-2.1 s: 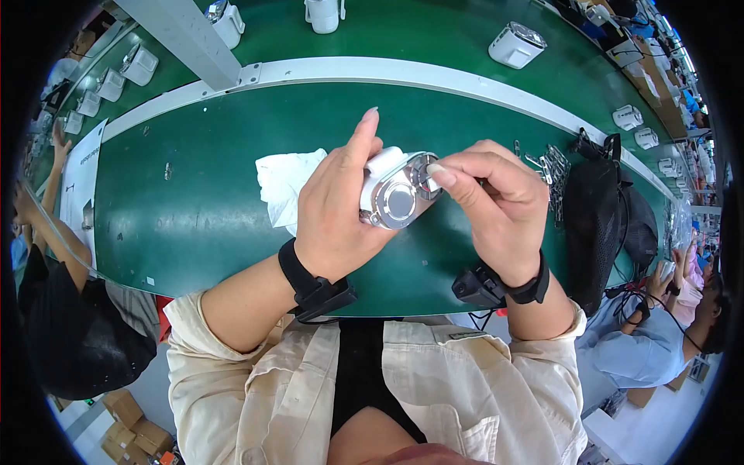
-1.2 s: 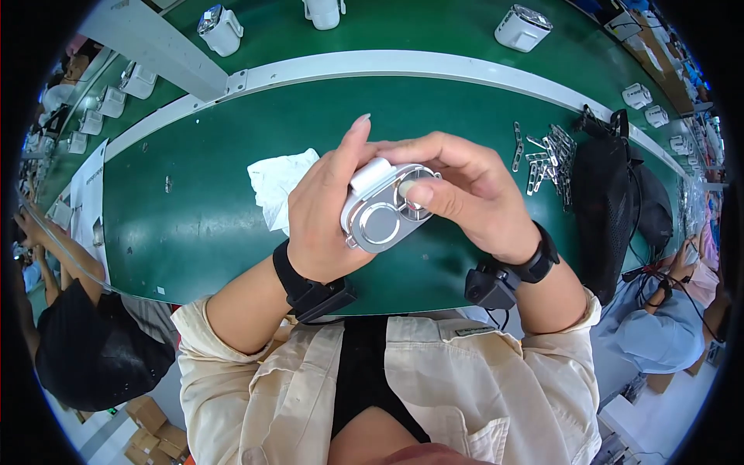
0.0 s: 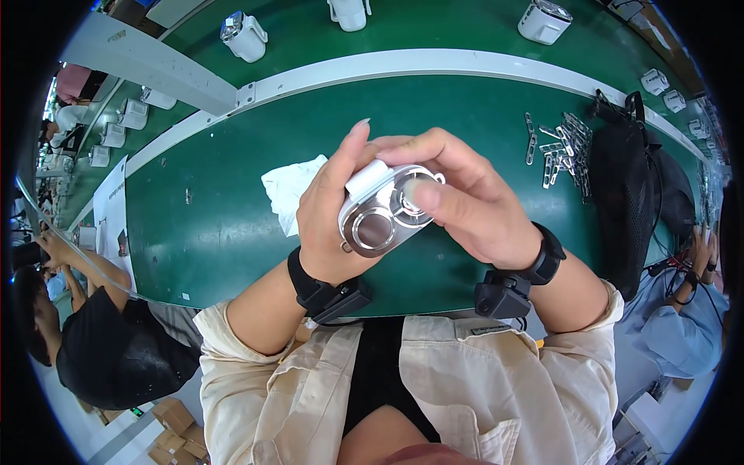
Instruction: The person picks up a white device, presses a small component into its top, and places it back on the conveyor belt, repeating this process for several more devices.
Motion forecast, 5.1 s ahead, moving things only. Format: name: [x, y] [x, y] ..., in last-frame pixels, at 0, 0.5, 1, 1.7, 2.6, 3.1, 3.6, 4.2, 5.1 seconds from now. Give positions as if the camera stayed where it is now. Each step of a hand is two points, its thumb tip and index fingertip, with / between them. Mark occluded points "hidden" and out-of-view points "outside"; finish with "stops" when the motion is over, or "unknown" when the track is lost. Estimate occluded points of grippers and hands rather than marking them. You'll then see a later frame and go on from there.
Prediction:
white device with chrome top: [387, 207] [389, 204] [385, 215] [484, 139] [497, 48] stops
white device with chrome top: [348, 12] [348, 12] [348, 12] [348, 12] [400, 180] [401, 189] [401, 188] [400, 184] [398, 200]
left hand: [412, 216]/[360, 119] [416, 215]/[373, 127] [408, 233]/[371, 168] [436, 259]/[398, 199] [420, 209]/[367, 115] [409, 203]/[363, 109] [409, 188]/[362, 99] [395, 165]/[381, 106] [418, 205]/[351, 102]
right hand: [416, 196]/[392, 160] [412, 194]/[392, 166] [404, 202]/[379, 184] [493, 114]/[500, 111] [431, 211]/[437, 164] [438, 201]/[448, 178] [450, 175]/[447, 161] [434, 189]/[428, 164] [420, 165]/[365, 141]

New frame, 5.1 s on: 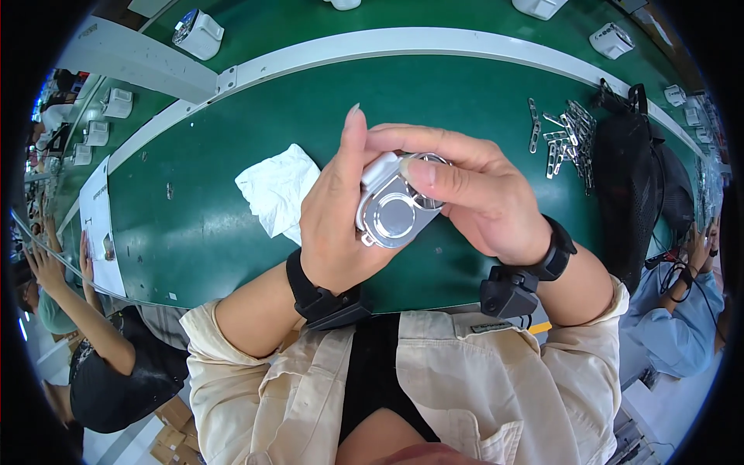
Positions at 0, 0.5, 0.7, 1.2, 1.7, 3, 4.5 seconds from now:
white device with chrome top: [399, 200] [395, 209] [398, 209] [395, 218] [398, 213] [394, 221] outside
left hand: [418, 205]/[351, 101] [422, 207]/[341, 110] [422, 205]/[341, 114] [415, 218]/[331, 130] [417, 207]/[347, 127] [428, 216]/[367, 150] [412, 180]/[336, 106]
right hand: [421, 165]/[366, 141] [420, 201]/[370, 160] [428, 197]/[383, 155] [430, 194]/[379, 164] [432, 189]/[388, 159] [425, 218]/[381, 164] outside

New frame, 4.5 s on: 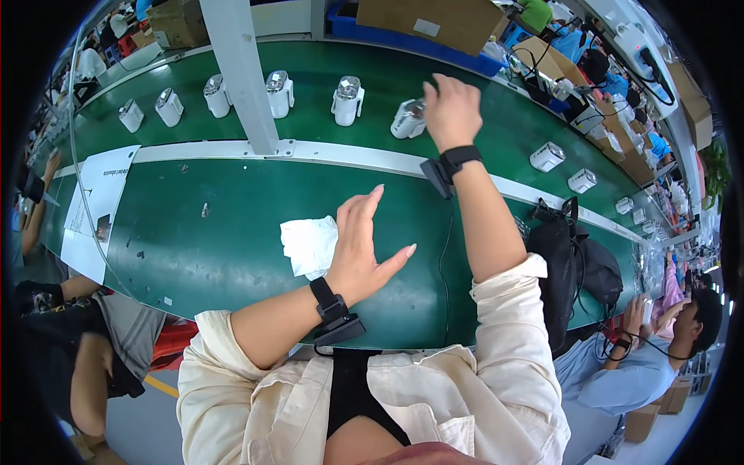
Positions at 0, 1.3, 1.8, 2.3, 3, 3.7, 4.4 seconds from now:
white device with chrome top: hidden [416, 248] [410, 251] [406, 249] [399, 250] [400, 245] [391, 250]
left hand: [406, 250]/[380, 188] [420, 253]/[406, 190] [412, 254]/[400, 194] [413, 249]/[398, 191] stops
right hand: [431, 89]/[437, 80] [445, 242]/[447, 236] [442, 244]/[443, 233] [439, 247]/[440, 226] [431, 251]/[435, 231] stops

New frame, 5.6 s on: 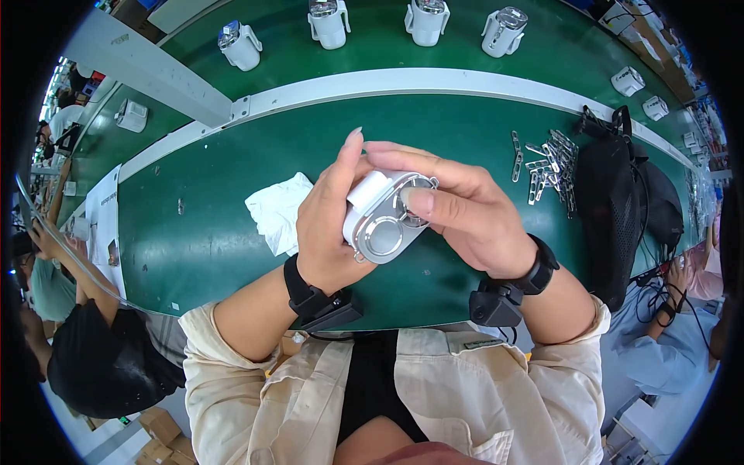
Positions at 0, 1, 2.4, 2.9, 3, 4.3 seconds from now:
white device with chrome top: [386, 215] [396, 216] [580, 50] stops
white device with chrome top: [427, 20] [427, 20] [427, 20] [438, 68] [373, 197] [367, 181]
left hand: [406, 218]/[356, 129] [409, 228]/[355, 131] [398, 200]/[343, 121] [405, 201]/[338, 113] [412, 217]/[347, 116] [394, 195]/[348, 129]
right hand: [418, 191]/[375, 158] [410, 202]/[380, 174] [552, 9]/[561, 7] [466, 95]/[444, 28] [448, 196]/[390, 109] [425, 167]/[422, 149]

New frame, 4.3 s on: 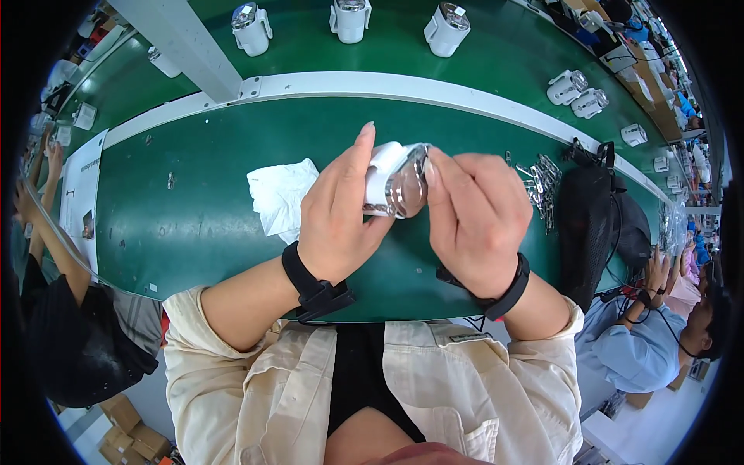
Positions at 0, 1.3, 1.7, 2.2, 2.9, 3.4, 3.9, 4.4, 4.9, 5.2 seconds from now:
white device with chrome top: [396, 180] [403, 195] [401, 203] [396, 204] [554, 65] [558, 85] stops
white device with chrome top: [446, 29] [446, 29] [446, 29] [446, 29] [446, 29] [519, 38] [408, 216] [405, 207] [398, 200] [400, 201]
left hand: [397, 195]/[372, 127] [401, 214]/[375, 147] [394, 218]/[365, 157] [405, 216]/[371, 154] [418, 199]/[378, 124] [412, 196]/[371, 125] [425, 239]/[377, 116] [414, 230]/[393, 130] [405, 208]/[370, 125] [399, 191]/[376, 128]
right hand: [439, 174]/[440, 158] [437, 181]/[409, 156] [442, 171]/[410, 150] [426, 198]/[406, 174] [560, 61]/[552, 57] [494, 40]/[521, 23] [436, 235]/[405, 146] [447, 201]/[450, 190] [437, 185]/[444, 188] [436, 192]/[441, 184]

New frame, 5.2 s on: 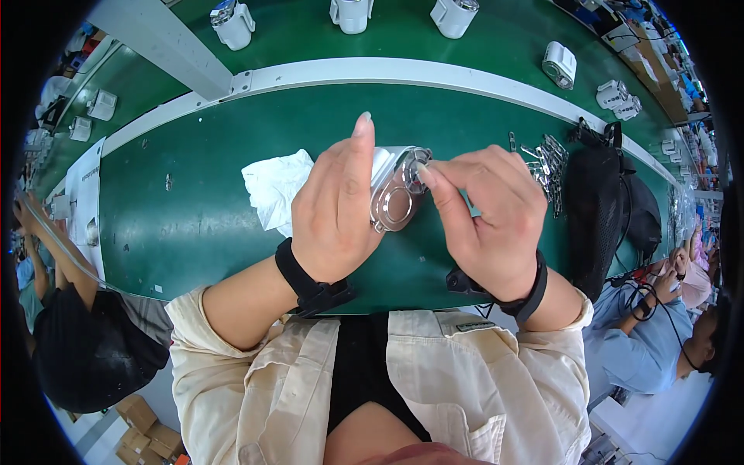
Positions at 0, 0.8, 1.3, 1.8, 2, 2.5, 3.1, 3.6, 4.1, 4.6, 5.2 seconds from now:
white device with chrome top: [399, 187] [398, 181] [402, 170] [428, 190] [427, 201] [406, 222] [384, 235] [569, 40] [553, 53] [559, 54] [580, 59]
white device with chrome top: [455, 14] [455, 14] [455, 14] [455, 14] [455, 14] [455, 14] [455, 14] [455, 14] [455, 14] [509, 61] [410, 204]
left hand: [397, 176]/[365, 113] [397, 175]/[369, 115] [386, 174]/[374, 114] [407, 206]/[381, 121] [406, 204]/[389, 123] [408, 200]/[378, 118] [408, 208]/[370, 124] [417, 212]/[361, 109] [410, 191]/[358, 102] [423, 201]/[352, 96] [411, 232]/[409, 131]
right hand: [434, 176]/[439, 168] [429, 186]/[431, 164] [420, 201]/[418, 161] [425, 173]/[391, 133] [422, 177]/[385, 149] [416, 169]/[382, 148] [421, 185]/[381, 149] [593, 47]/[570, 32] [556, 18]/[572, 25] [523, 87]/[527, 25] [459, 217]/[451, 186]

